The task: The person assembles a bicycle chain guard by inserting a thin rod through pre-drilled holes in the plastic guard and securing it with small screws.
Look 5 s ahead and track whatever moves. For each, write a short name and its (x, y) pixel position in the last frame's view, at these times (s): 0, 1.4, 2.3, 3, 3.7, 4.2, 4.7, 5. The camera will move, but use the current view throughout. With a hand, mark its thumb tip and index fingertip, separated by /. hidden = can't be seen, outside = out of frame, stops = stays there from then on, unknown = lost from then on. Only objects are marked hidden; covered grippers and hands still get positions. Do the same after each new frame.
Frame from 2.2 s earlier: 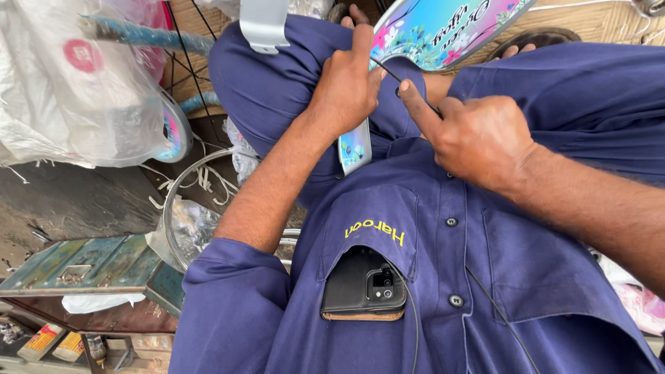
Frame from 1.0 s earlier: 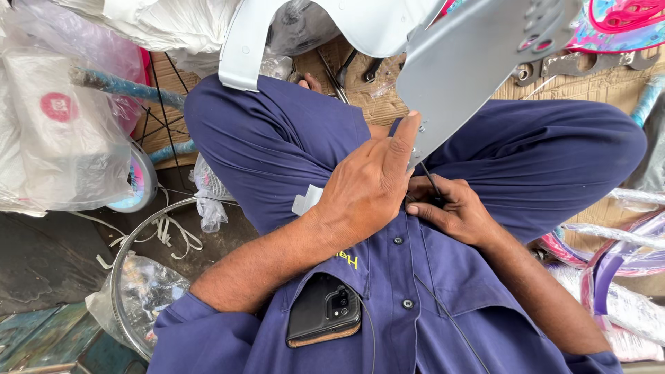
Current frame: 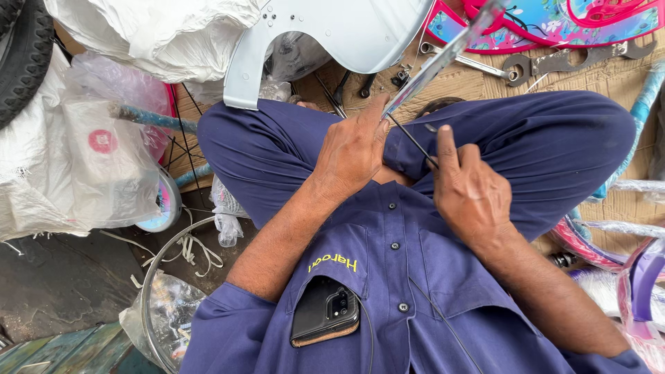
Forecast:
grey floral chain guard: (445, 56) (385, 42) (386, 52) (375, 74) (383, 75) (390, 74) (400, 64) (444, 49)
thin black bent rod with hooked ends: (421, 148) (376, 137) (369, 141) (374, 137) (343, 116) (349, 112) (461, 120) (472, 101)
left hand: (388, 124)/(385, 91) (341, 106)/(336, 69) (343, 113)/(333, 79) (337, 112)/(328, 82) (332, 110)/(323, 79) (340, 107)/(337, 78) (362, 106)/(355, 78) (378, 122)/(366, 90)
right hand: (427, 168)/(437, 135) (396, 174)/(381, 124) (386, 178)/(373, 127) (370, 162)/(363, 124) (366, 161)/(351, 117) (370, 166)/(362, 114) (436, 157)/(438, 119) (429, 106)/(446, 86)

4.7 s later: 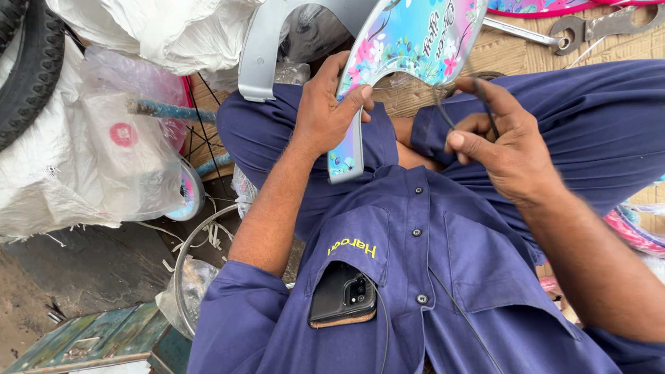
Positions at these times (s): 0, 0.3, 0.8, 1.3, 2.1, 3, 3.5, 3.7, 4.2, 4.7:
grey floral chain guard: (410, 42) (459, 19) (433, 7) (387, 19) (398, 31) (397, 39) (397, 26) (398, 21) outside outside
grey floral chain guard: (272, 31) (272, 31) (272, 31) (272, 31) (272, 31) (272, 31) (272, 31) (272, 31) (272, 31) (348, 8)
thin black bent rod with hooked ends: (480, 99) (492, 76) (499, 45) (427, 100) (412, 99) (392, 85) (393, 83) (404, 79) outside outside
left hand: (371, 90)/(363, 61) (388, 106)/(375, 72) (391, 108)/(376, 59) (368, 78)/(363, 49) (382, 78)/(372, 57) (372, 93)/(358, 65) (370, 87)/(356, 63) (372, 82)/(364, 65) (439, 56)/(432, 23) (321, 3)/outside
right hand: (452, 141)/(455, 98) (443, 85)/(462, 61) (414, 60)/(445, 40) (426, 142)/(429, 88) (431, 140)/(419, 92) (430, 120)/(406, 86) (427, 121)/(401, 84) (435, 113)/(408, 76) (602, 31)/outside outside

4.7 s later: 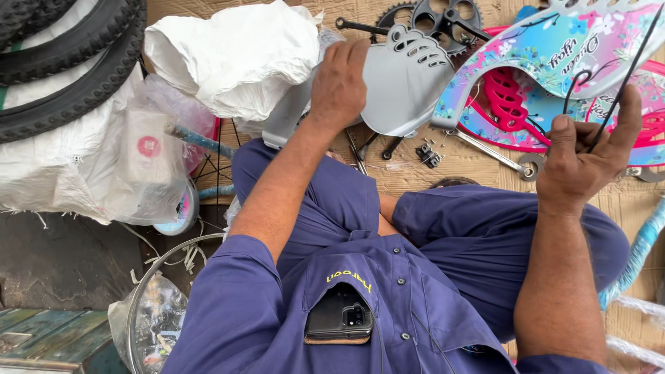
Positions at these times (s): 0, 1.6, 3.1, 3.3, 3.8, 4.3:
grey floral chain guard: (382, 85) (393, 146) (353, 112) (351, 112) (350, 113) (344, 113)
thin black bent rod with hooked ends: (613, 104) hidden (371, 159) (370, 159) stops
left hand: (360, 76)/(365, 41) (355, 114)/(352, 107) (354, 135)/(348, 113) stops
right hand: (559, 129)/(624, 99) (519, 144)/(532, 148) (381, 200)/(383, 159) (379, 198)/(379, 156) stops

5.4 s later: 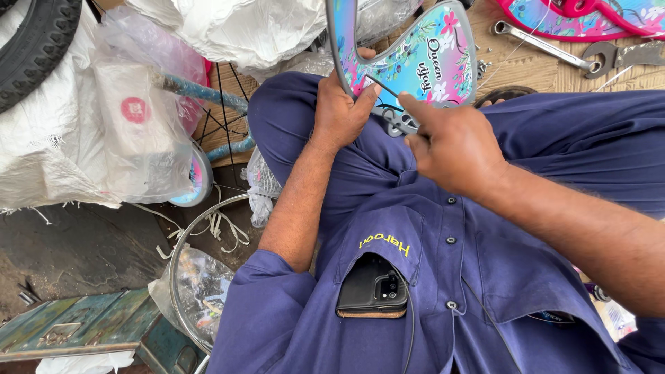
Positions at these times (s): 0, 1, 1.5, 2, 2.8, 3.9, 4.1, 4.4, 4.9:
thin black bent rod with hooked ends: (393, 95) (412, 93) (398, 97) (391, 97) (394, 93) (385, 93) (384, 93) (384, 94) (380, 88)
left hand: (380, 82)/(373, 52) (375, 69)/(363, 45) (372, 66)/(354, 43) (368, 71)/(363, 44) (364, 71)/(359, 42) (368, 57)/(349, 45) (367, 57)/(351, 48) (363, 61)/(353, 51) (366, 72)/(342, 30)
right hand: (407, 139)/(403, 94) (440, 146)/(430, 97) (419, 145)/(409, 101) (406, 145)/(401, 96) (426, 136)/(396, 91) (415, 139)/(398, 95) (414, 139)/(397, 95) (397, 143)/(390, 94) (423, 125)/(387, 89)

